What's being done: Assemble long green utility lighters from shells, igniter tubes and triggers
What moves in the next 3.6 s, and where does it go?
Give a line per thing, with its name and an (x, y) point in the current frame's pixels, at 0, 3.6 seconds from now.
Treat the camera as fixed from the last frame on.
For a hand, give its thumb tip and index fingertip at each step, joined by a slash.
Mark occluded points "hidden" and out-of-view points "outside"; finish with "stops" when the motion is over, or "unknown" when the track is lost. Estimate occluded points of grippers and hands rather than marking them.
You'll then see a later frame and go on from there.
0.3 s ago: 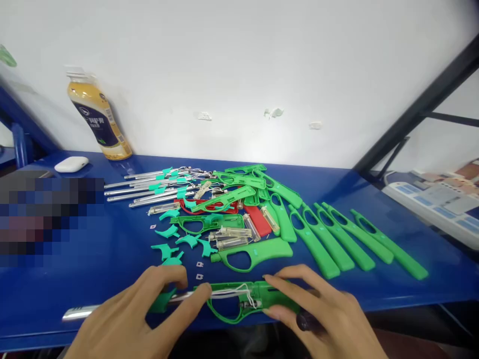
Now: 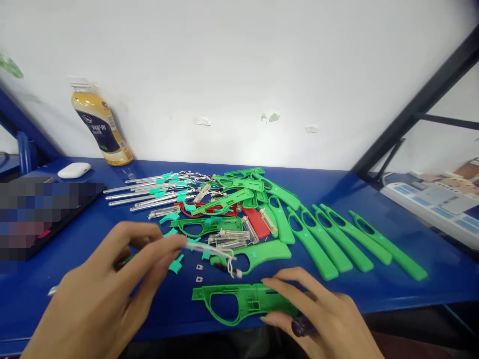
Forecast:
silver igniter tube with teal collar and wires: (161, 251) (171, 221)
open green lighter shell half: (251, 301) (273, 217)
left hand: (161, 256)/(180, 241) (100, 227)/(115, 216)
right hand: (273, 313)/(264, 285) (367, 205)/(363, 204)

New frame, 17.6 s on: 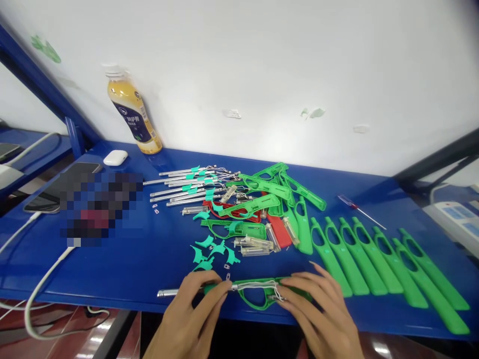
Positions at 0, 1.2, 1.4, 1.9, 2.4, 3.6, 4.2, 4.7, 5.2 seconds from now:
clear plastic fuel tank: hidden hidden hidden hidden hidden (256, 240) (313, 290) (299, 282) (298, 278)
left hand: (214, 299)/(229, 281) (210, 296)/(231, 277) (214, 297)/(232, 278) (214, 296)/(230, 277) (195, 289)/(216, 275) (202, 261)/(213, 258) (221, 260)/(230, 267) (211, 270)/(229, 265) (215, 295)/(236, 284)
right hand: (291, 299)/(278, 292) (289, 296)/(276, 290) (289, 295)/(276, 290) (295, 297)/(285, 286) (389, 240)/(389, 224) (261, 247)/(255, 237) (332, 314)/(315, 289) (318, 308)/(302, 283) (312, 295)/(302, 275)

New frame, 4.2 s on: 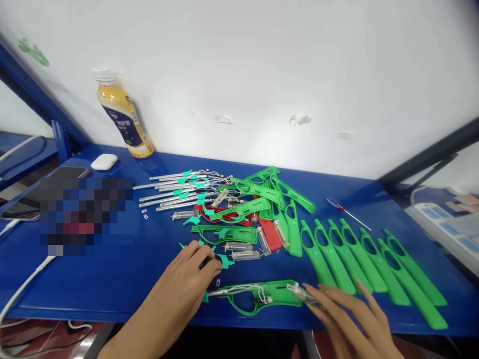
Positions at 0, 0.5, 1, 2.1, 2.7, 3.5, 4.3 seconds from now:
clear plastic fuel tank: (302, 293) (288, 285) (287, 281) (274, 279) (274, 277) (278, 265) (281, 265)
left hand: (211, 265)/(220, 272) (200, 276)/(219, 270) (204, 302)/(226, 290) (253, 279)/(262, 275) (243, 276)/(254, 268) (205, 264)/(220, 263) (207, 266)/(224, 257)
right hand: (321, 316)/(304, 292) (307, 311)/(291, 287) (301, 298)/(291, 278) (293, 289)/(278, 273) (295, 290)/(279, 271) (295, 275)/(283, 260) (277, 303)/(265, 301)

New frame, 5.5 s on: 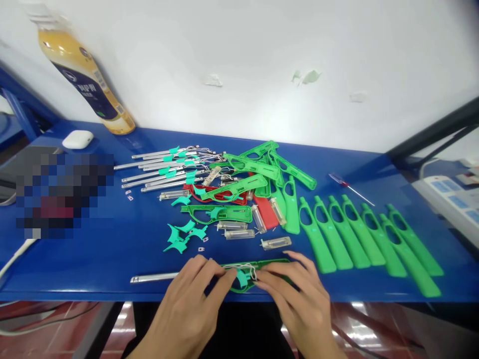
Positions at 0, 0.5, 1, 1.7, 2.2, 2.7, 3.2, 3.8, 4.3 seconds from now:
silver igniter tube with teal collar and wires: (191, 273) (191, 273) (191, 273) (191, 273) (191, 273) (185, 269) stops
left hand: (209, 283)/(233, 271) (212, 276)/(235, 271) (212, 275)/(234, 267) (209, 273)/(235, 264) (230, 285)/(240, 282) (229, 289)/(237, 281) (221, 295)/(235, 283) (227, 288)/(236, 270) (226, 289)/(234, 277)

